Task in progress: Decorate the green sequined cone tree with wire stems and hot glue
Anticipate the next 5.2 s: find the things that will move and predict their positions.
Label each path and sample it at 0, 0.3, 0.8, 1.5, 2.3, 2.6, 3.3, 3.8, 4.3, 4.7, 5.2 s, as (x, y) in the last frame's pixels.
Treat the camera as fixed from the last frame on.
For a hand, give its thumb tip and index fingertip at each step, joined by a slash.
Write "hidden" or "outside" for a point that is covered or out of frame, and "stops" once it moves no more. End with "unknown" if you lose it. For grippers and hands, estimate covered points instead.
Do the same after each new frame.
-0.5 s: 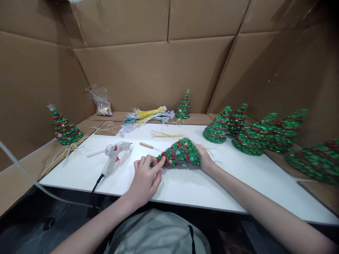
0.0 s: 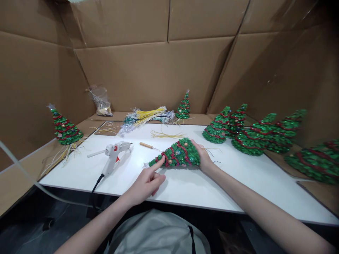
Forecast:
left hand: (166, 175)/(162, 158) (166, 174)/(164, 158) (165, 175)/(164, 159) (164, 179)/(166, 162) (163, 179)/(166, 162) (164, 177)/(163, 160) (163, 176)/(164, 160) (162, 176)/(165, 160) (160, 174)/(167, 161) (160, 176)/(169, 162) (160, 177)/(169, 162)

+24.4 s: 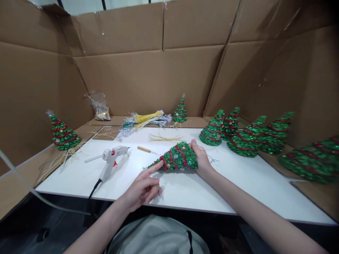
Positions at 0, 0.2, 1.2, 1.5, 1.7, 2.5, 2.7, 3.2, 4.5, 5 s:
left hand: (159, 180)/(164, 164) (158, 180)/(164, 164) (157, 178)/(164, 163) (157, 177)/(164, 164) (157, 178)/(164, 164) (158, 174)/(161, 161) (160, 164)/(163, 150) (163, 161)/(168, 150) stops

